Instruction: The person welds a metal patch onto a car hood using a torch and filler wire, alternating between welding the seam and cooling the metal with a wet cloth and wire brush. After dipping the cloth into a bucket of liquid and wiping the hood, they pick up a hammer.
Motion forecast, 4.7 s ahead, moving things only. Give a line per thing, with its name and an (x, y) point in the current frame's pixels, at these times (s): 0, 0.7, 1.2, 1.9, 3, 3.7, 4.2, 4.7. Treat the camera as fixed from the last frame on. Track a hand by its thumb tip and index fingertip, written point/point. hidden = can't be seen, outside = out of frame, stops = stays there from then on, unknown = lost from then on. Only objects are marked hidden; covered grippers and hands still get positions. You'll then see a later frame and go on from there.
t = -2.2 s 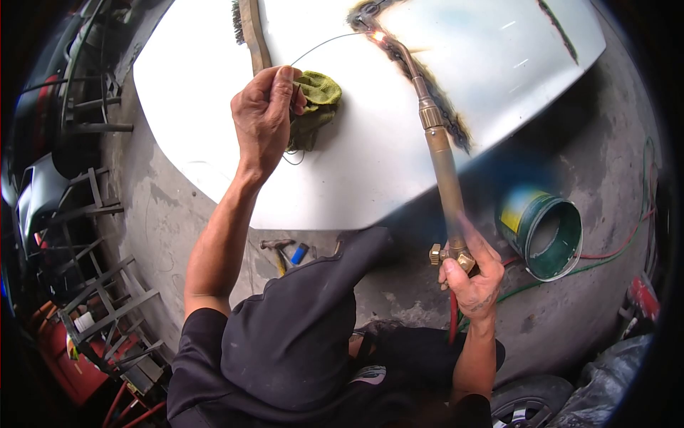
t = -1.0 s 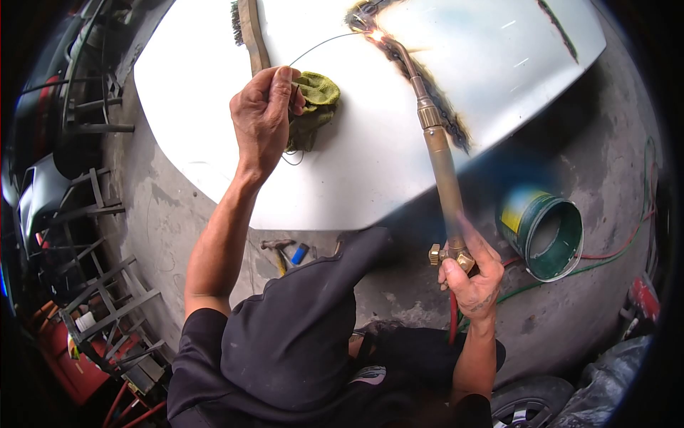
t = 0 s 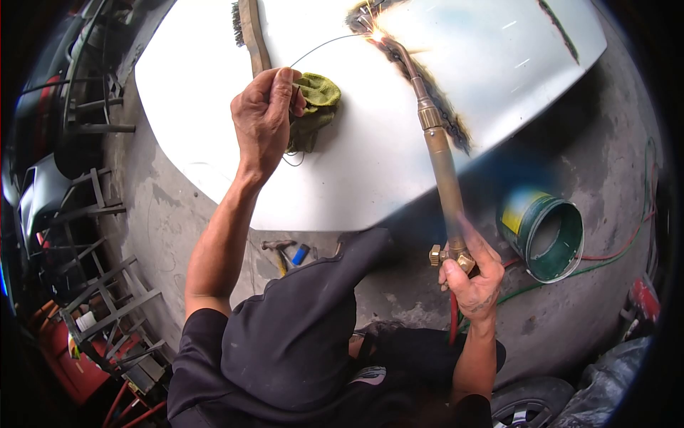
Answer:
brass welding torch: (441, 160) (441, 161) (591, 221) (583, 238) (597, 238) (595, 253) stops
thin filler wire: (309, 52) (309, 53) (471, 212) hidden hidden hidden hidden hidden
green cloth: (315, 107) (315, 107) (315, 107) (331, 107) (349, 141) (349, 141) (349, 141) (374, 4)
wooden-handled wire brush: (252, 35) (252, 35) (252, 35) (252, 35) (306, 25) (377, 65) (308, 63) (308, 63)
left hand: (289, 70)/(302, 80) (289, 72)/(302, 79) (462, 216)/(457, 219) (349, 136)/(353, 115) (288, 74)/(293, 58) (306, 95)/(323, 71) (311, 121)/(316, 87) (358, 15)/(369, 8)
right hand: (448, 267)/(456, 216) (448, 268)/(457, 217) (532, 324)/(563, 281) (524, 334)/(552, 295) (531, 338)/(562, 298) (530, 348)/(561, 308) (532, 344)/(563, 305) (535, 342)/(563, 302)

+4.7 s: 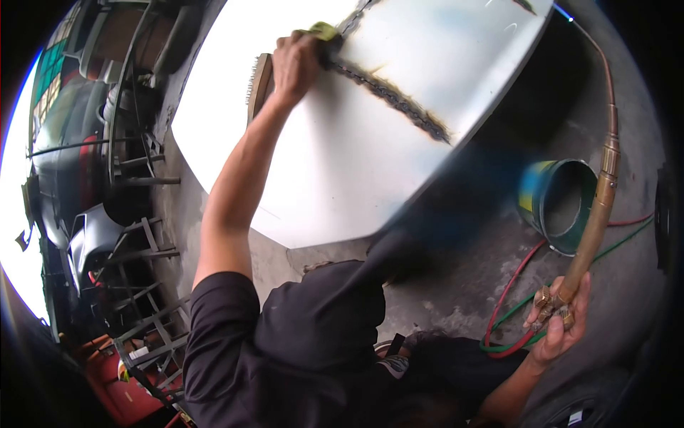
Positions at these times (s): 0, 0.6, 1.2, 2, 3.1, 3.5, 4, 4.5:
brass welding torch: (605, 193) (621, 212) (623, 220) (626, 224) (621, 215) (625, 216) stops
green cloth: (325, 41) (468, 246) (444, 131) (476, 249) (361, 59) (447, 139) (382, 79) (457, 184)
left hand: (324, 52)/(330, 43) (441, 254)/(465, 251) (429, 150)/(444, 140) (439, 246)/(469, 242) (345, 74)/(350, 62) (411, 139)/(430, 128) (373, 108)/(385, 94) (433, 193)/(449, 183)
right hand: (559, 320)/(586, 267) (564, 331)/(594, 283) (562, 337)/(592, 290) (565, 341)/(595, 293) (563, 336)/(592, 287) (563, 338)/(592, 290) stops

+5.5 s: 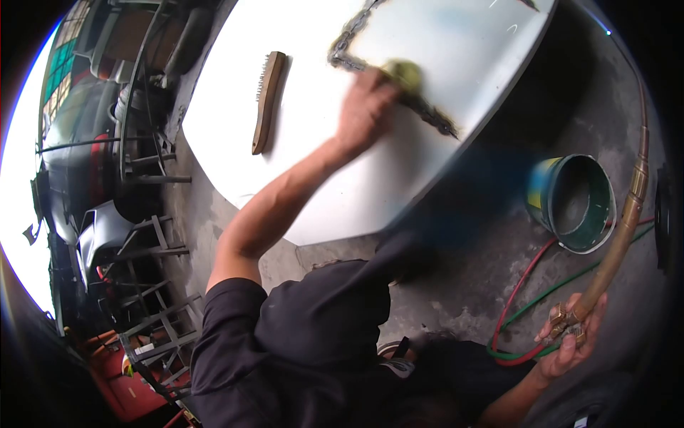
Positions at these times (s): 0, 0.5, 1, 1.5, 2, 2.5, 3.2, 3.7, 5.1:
brass welding torch: (633, 209) (636, 218) (637, 217) (637, 201) (633, 197) (629, 198) (625, 194) (610, 189) (455, 124)
green cloth: (403, 78) (324, 54) (296, 60) (397, 86) (460, 180) (318, 57) (455, 166) (387, 137) (352, 154)
hammer: (326, 265) (326, 265) (326, 265) (326, 265) (326, 265) (326, 265) (326, 265) (326, 265) (301, 278)
left hand: (377, 92)/(391, 84) (310, 59)/(313, 49) (285, 69)/(285, 54) (373, 105)/(387, 94) (429, 184)/(453, 180) (311, 66)/(317, 55) (413, 169)/(437, 163) (367, 154)/(382, 140) (319, 288)/(313, 285)
right hand: (571, 339)/(602, 288) (572, 344)/(605, 295) (575, 342)/(605, 292) (574, 337)/(607, 284) (571, 336)/(604, 280) (571, 334)/(602, 281) (564, 336)/(596, 279) (557, 333)/(591, 275) (491, 292)/(497, 215)

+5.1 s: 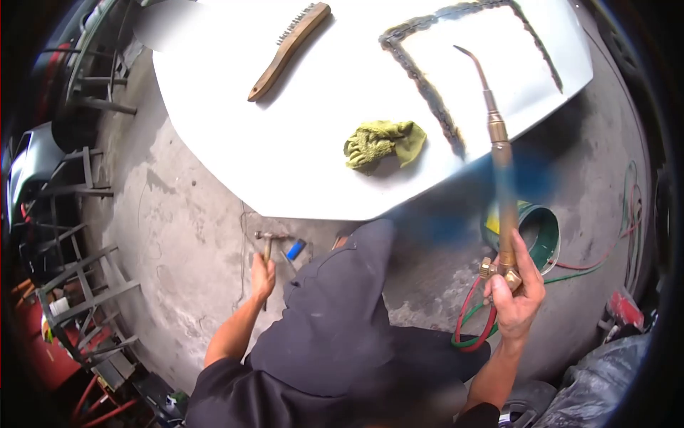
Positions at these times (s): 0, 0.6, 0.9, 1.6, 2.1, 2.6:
brass welding torch: (503, 166) (458, 126) (458, 122) (457, 120) (456, 119) hidden
hammer: (268, 249) (242, 205) (278, 196) (293, 189) (295, 186) (298, 185)
left hand: (271, 262)/(265, 257) (252, 223)/(244, 210) (283, 217)/(273, 201) (298, 214)/(287, 196) (300, 211)/(290, 192) (303, 210)/(291, 190)
right hand: (497, 283)/(512, 233) (483, 221)/(484, 168) (482, 212)/(482, 163) (482, 203)/(480, 157) (482, 203)/(480, 156) unknown

